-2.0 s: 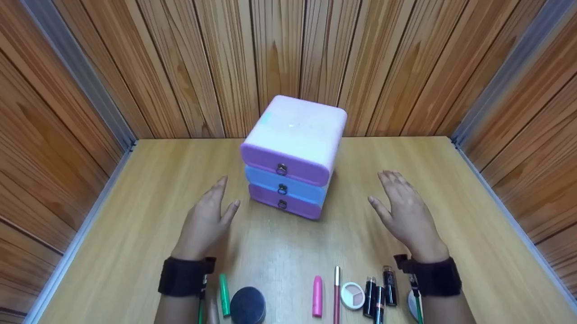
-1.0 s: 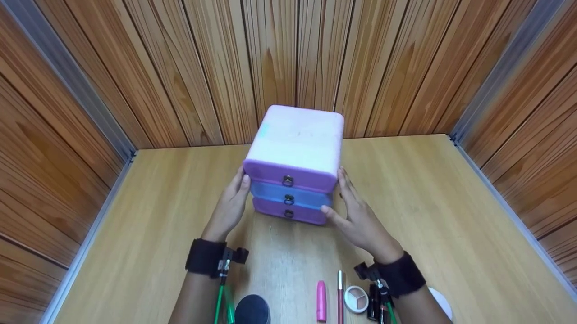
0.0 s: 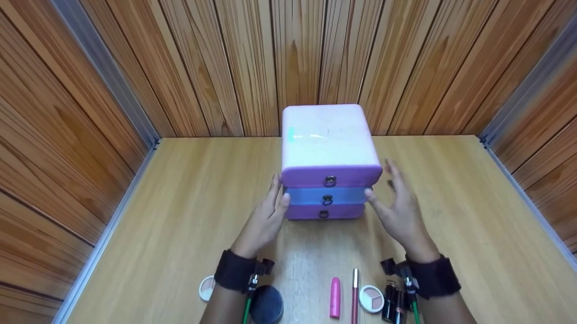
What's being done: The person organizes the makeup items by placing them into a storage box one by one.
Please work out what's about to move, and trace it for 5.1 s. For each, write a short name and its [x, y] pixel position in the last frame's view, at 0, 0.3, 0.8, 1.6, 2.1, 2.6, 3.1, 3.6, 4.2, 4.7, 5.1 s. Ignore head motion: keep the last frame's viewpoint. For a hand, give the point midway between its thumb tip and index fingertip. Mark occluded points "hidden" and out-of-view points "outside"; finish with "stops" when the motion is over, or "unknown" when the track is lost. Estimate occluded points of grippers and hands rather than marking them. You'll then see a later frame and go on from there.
purple drawer with ring pull: [331, 177] [331, 178] [331, 178] [333, 193] [334, 204] stops
left hand: [286, 182] [291, 192] stops
right hand: [380, 174] [355, 193] [336, 190] [332, 213] [334, 238] [334, 248] [338, 251] [389, 264] [444, 264] [444, 267] [435, 299]

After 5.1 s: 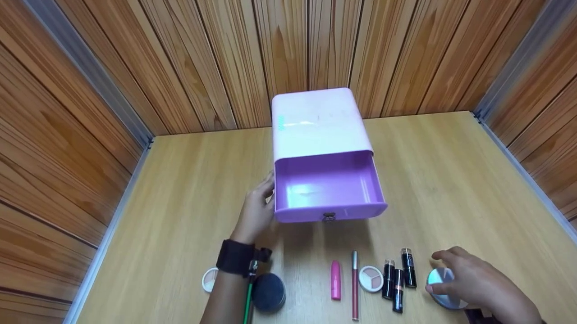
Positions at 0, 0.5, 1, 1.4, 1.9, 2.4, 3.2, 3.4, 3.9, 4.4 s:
round shiny silver compact: [448, 287] [447, 286] [446, 279] [451, 257] [440, 223] [406, 188] [323, 180] [309, 184] [304, 190] [303, 197]
right hand: [432, 274] [431, 284] [436, 277] [440, 255] [428, 217] [394, 181] [313, 177] [299, 182] [293, 188] [296, 193]

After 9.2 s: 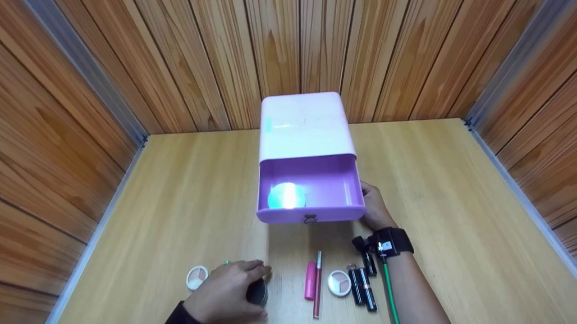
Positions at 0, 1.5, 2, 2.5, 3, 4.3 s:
round black-lidded jar: [252, 293] [300, 211] [318, 182] [332, 187] [333, 192] [334, 199]
left hand: [274, 290] [323, 206] [337, 184] [349, 189] [347, 196] [350, 192]

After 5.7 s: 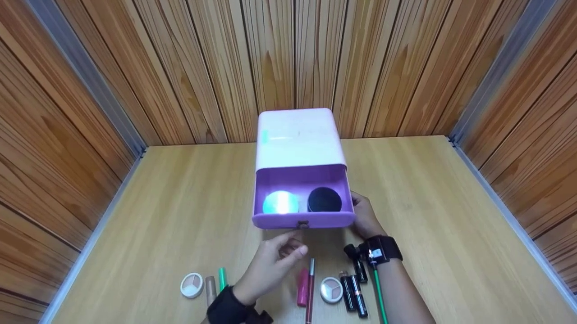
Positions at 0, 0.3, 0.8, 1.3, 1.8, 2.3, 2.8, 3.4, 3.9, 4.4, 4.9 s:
purple drawer with ring pull: [302, 201] [302, 201] [303, 200] [303, 198] [302, 189] [299, 180] [298, 174] stops
left hand: [310, 241] [311, 238] [312, 233] [310, 222] [309, 205] [307, 190] [306, 183] [300, 193] [300, 204] [307, 202] [305, 208]

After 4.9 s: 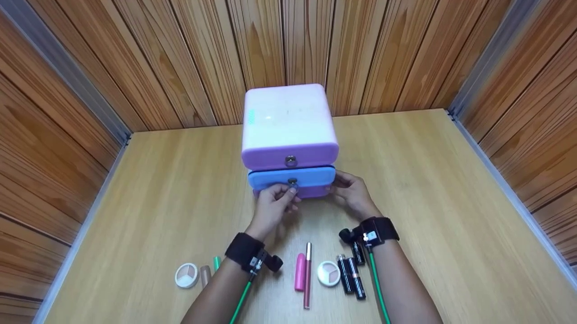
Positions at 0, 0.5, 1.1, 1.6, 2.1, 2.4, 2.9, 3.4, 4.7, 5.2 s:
blue drawer with ring pull: [292, 177] [294, 187] [295, 196] stops
red lip pencil with silver cap: [307, 275] [307, 275] [307, 275] [307, 275] [307, 275] [309, 275] [308, 276] [312, 273] [282, 222] [266, 198]
left hand: [300, 192] [303, 209] [303, 227] [301, 230] [316, 260] [320, 280] [312, 285] [310, 285] [284, 241] [270, 210]

